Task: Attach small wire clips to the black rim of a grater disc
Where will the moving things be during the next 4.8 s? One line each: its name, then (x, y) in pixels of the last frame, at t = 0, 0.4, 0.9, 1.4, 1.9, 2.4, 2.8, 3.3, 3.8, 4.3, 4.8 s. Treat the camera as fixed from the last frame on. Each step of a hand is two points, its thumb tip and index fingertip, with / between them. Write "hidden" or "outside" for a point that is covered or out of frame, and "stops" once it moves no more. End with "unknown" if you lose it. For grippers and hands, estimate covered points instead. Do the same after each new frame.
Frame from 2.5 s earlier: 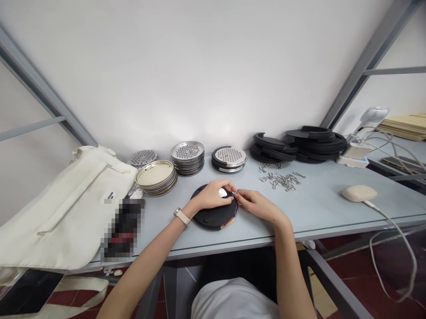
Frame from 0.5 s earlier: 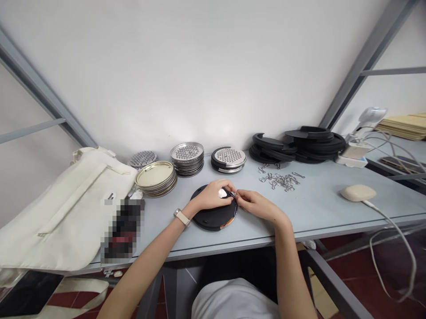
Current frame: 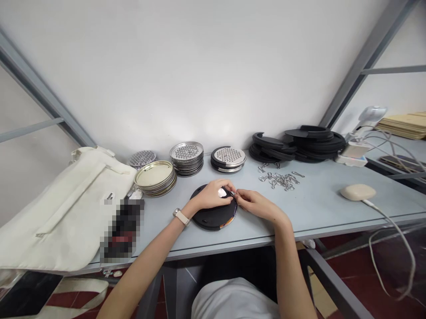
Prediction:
left hand: (231, 198)/(236, 194) (231, 198)/(236, 194) (231, 198)/(236, 193) (231, 198)/(236, 193) (231, 198)/(236, 193) (231, 198)/(236, 193) (231, 198)/(236, 193) (231, 198)/(236, 193) (232, 196)/(237, 193) (232, 192)/(236, 190) (229, 189)/(233, 189)

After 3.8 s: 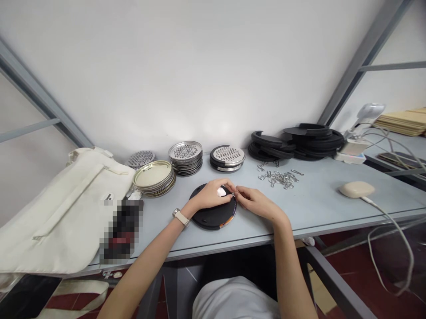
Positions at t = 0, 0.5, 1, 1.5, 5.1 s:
left hand: (231, 195)/(236, 192) (231, 191)/(235, 189) (228, 188)/(232, 188) (227, 186)/(231, 187) unknown

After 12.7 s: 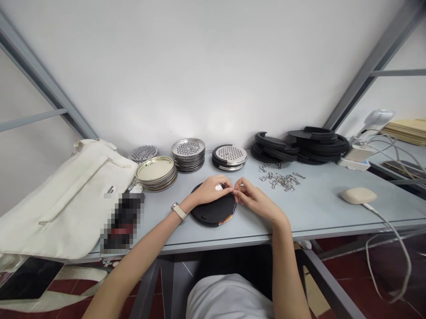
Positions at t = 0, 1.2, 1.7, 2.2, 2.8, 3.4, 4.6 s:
left hand: (233, 189)/(233, 192) (233, 196)/(235, 191) stops
right hand: (236, 191)/(236, 193) (235, 193)/(236, 202) (235, 194)/(240, 204) (234, 195)/(237, 204) (235, 195)/(238, 206) (235, 195)/(239, 206) (235, 197)/(242, 206)

